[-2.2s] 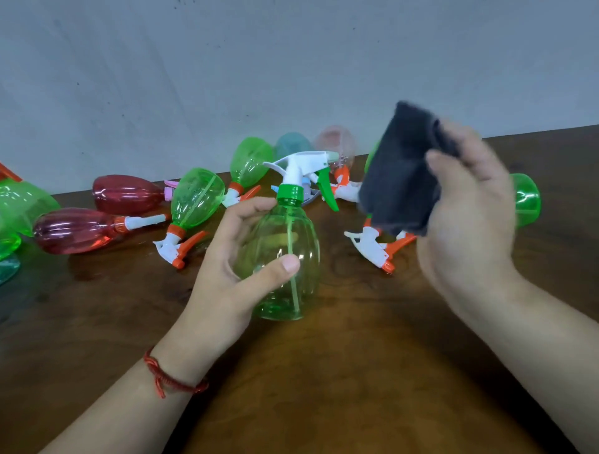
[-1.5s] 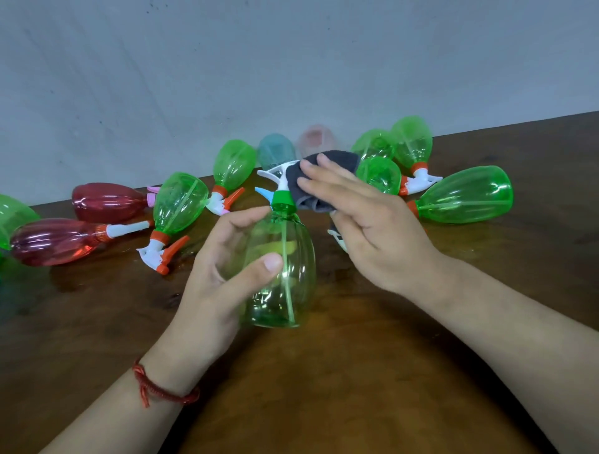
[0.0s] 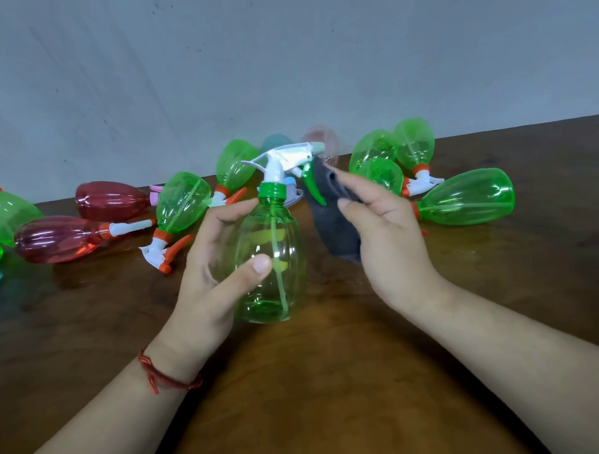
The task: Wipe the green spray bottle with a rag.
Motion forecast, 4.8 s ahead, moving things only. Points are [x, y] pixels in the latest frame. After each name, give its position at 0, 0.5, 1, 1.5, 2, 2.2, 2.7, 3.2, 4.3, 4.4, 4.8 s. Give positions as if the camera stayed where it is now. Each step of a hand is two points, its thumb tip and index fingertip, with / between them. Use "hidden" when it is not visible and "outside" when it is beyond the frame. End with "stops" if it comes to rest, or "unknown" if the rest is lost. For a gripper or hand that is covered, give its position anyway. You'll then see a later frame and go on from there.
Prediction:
green spray bottle with green trigger: [270, 248] [279, 262] [276, 262] [240, 231] [157, 234] [46, 270] outside outside outside stops
dark gray rag: [335, 211] [338, 182] [361, 211] [305, 260] [209, 267] [90, 304] outside outside [186, 309] [249, 290] [347, 210]
green spray bottle with orange trigger: [380, 183] [380, 183] [380, 183] [380, 183] [380, 183] [380, 183] [380, 183] [380, 183] [380, 183] [380, 183] [366, 195]
left hand: [268, 265]/[255, 218] [290, 279]/[278, 222] [289, 278]/[272, 222] [229, 226]/[218, 194] [126, 265]/[88, 218] outside outside outside [150, 263]/[161, 275] [208, 243]/[219, 259] [292, 234]/[301, 222]
right hand: [344, 204]/[326, 169] [358, 188]/[328, 157] [374, 190]/[342, 185] [307, 229]/[275, 206] [208, 235]/[158, 208] [88, 266]/[19, 245] outside outside [182, 286]/[172, 272] [240, 260]/[230, 251] [346, 191]/[338, 180]

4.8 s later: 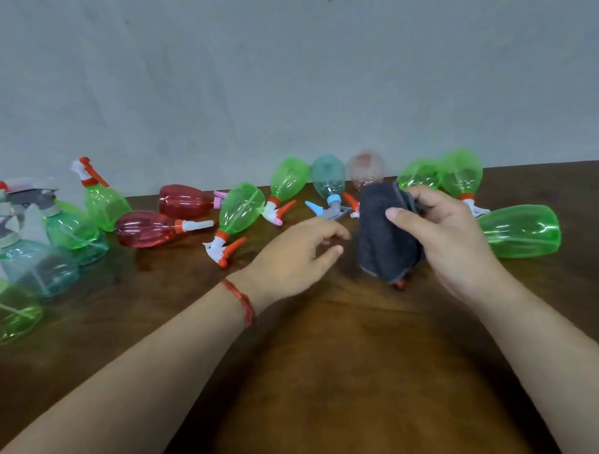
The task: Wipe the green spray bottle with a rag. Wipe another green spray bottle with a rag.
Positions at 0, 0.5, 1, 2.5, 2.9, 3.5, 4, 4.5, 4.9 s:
dark gray rag: [387, 232] [431, 216] [414, 232] [382, 255] [375, 256] [378, 243] [370, 248] [346, 263] [352, 271]
green spray bottle with orange trigger: [403, 223] [388, 232] [293, 246] [315, 251] [324, 240] [341, 266] [334, 263] [312, 244] [314, 246]
left hand: [336, 248]/[344, 238] [345, 273]/[373, 263] [329, 291]/[335, 273] [321, 288]/[300, 232] [342, 289]/[326, 210] [349, 320]/[338, 226] [345, 298]/[329, 219] [339, 288]/[307, 204] [339, 290]/[312, 210]
right hand: [388, 215]/[382, 206] [433, 196]/[435, 196] [414, 209]/[415, 207] [380, 239]/[374, 228] [375, 241]/[368, 231] [374, 239]/[364, 217] [374, 243]/[348, 223] [363, 260]/[329, 259] [368, 261]/[331, 264]

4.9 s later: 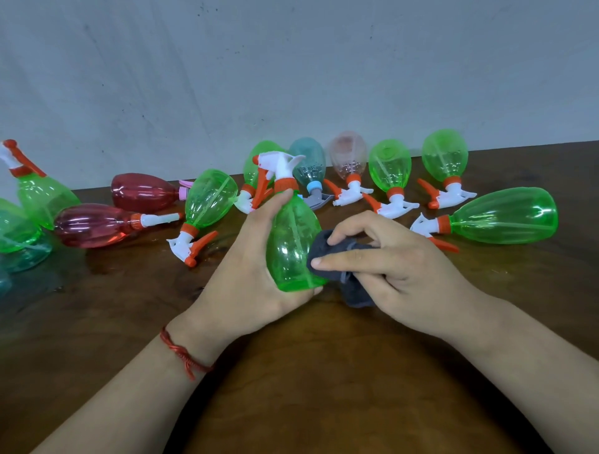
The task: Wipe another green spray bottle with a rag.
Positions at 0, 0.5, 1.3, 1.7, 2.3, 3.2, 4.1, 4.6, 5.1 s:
dark gray rag: [341, 265] [361, 235] [337, 251] [359, 236] [326, 253] [344, 241] [364, 240] [366, 243] [327, 259]
green spray bottle with orange trigger: [295, 238] [324, 254] [298, 236] [328, 257] [280, 225] [310, 243] [325, 250] [325, 256] [277, 224]
left hand: [325, 287]/[291, 196] [338, 293]/[319, 205] [329, 282]/[289, 193] [342, 297]/[318, 206] [324, 267]/[272, 190] [340, 297]/[303, 200] [348, 313]/[318, 206] [342, 315]/[320, 210] [317, 267]/[269, 191]
right hand: [359, 253]/[316, 257] [372, 220]/[339, 204] [352, 240]/[316, 235] [378, 226]/[339, 205] [350, 254]/[311, 249] [367, 242]/[326, 218] [370, 233]/[334, 200] [370, 229]/[344, 207] [356, 255]/[312, 250]

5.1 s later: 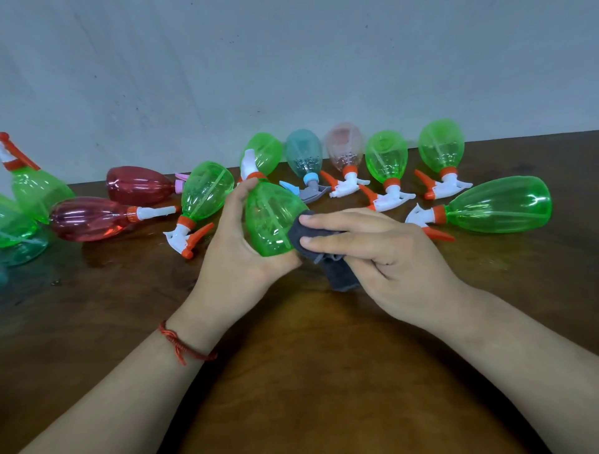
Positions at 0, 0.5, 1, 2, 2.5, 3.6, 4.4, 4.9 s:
dark gray rag: [323, 248] [357, 234] [359, 226] [365, 227] [351, 229] [364, 232] [342, 235] [340, 244]
green spray bottle with orange trigger: [273, 214] [316, 242] [320, 245] [321, 243] [315, 243] [320, 244] [302, 227] [289, 223]
left hand: [313, 256]/[265, 181] [337, 294]/[306, 198] [340, 299]/[316, 200] [336, 302]/[310, 201] [336, 300]/[313, 202] [336, 303]/[313, 201] [335, 270]/[294, 186] [328, 258]/[282, 185]
right hand: [351, 244]/[308, 239] [355, 220]/[326, 198] [362, 219]/[336, 200] [361, 213]/[341, 194] [357, 223]/[332, 203] [362, 216]/[339, 199] [362, 231]/[329, 213] [365, 235]/[324, 220]

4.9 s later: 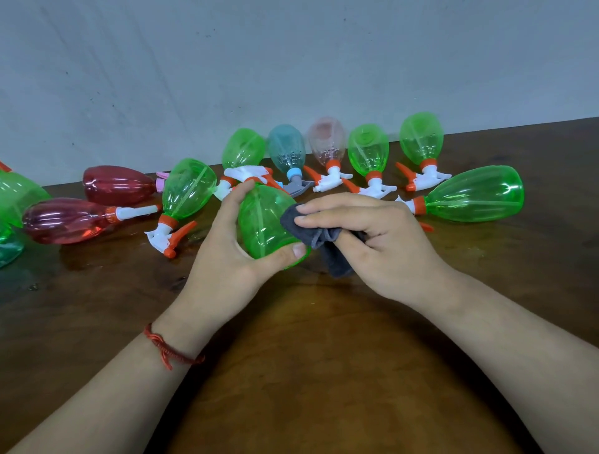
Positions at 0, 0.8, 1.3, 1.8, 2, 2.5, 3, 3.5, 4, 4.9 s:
dark gray rag: [320, 237] [330, 220] [317, 240] [345, 229] [349, 223] [319, 238] [321, 239] [343, 221] [322, 232] [344, 226]
green spray bottle with orange trigger: [269, 218] [292, 228] [258, 212] [304, 240] [305, 233] [264, 213] [270, 216] [304, 231] [281, 224] [299, 230]
left hand: [309, 251]/[262, 180] [320, 277]/[284, 187] [299, 247]/[246, 179] [328, 293]/[296, 199] [321, 294]/[291, 193] [301, 253]/[250, 175] [303, 260]/[257, 178] [325, 291]/[290, 186] [312, 265]/[270, 183] [324, 284]/[288, 189]
right hand: [345, 227]/[304, 214] [347, 218]/[311, 199] [341, 232]/[300, 216] [341, 214]/[315, 191] [346, 211]/[325, 183] [339, 231]/[304, 210] [332, 227]/[302, 204] [335, 212]/[316, 185] [338, 229]/[302, 207] [340, 219]/[314, 186]

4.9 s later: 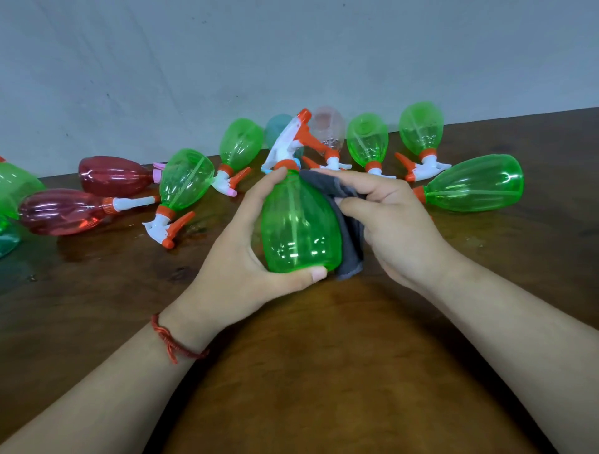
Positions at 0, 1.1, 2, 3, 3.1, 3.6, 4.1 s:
dark gray rag: [343, 215] [317, 232] [344, 209] [347, 213] [349, 211] [335, 216] [317, 229]
green spray bottle with orange trigger: [299, 219] [262, 205] [304, 221] [308, 224] [305, 219] [294, 217] [257, 195]
left hand: [323, 273]/[287, 178] [299, 230]/[248, 169] [323, 275]/[290, 177] [326, 280]/[299, 181] [321, 280]/[292, 178] [318, 266]/[281, 173] [294, 229]/[238, 158]
right hand: [339, 208]/[313, 175] [338, 225]/[299, 202] [346, 199]/[320, 171] [347, 201]/[319, 172] [343, 203]/[321, 166] [341, 210]/[312, 181] [336, 223]/[295, 194]

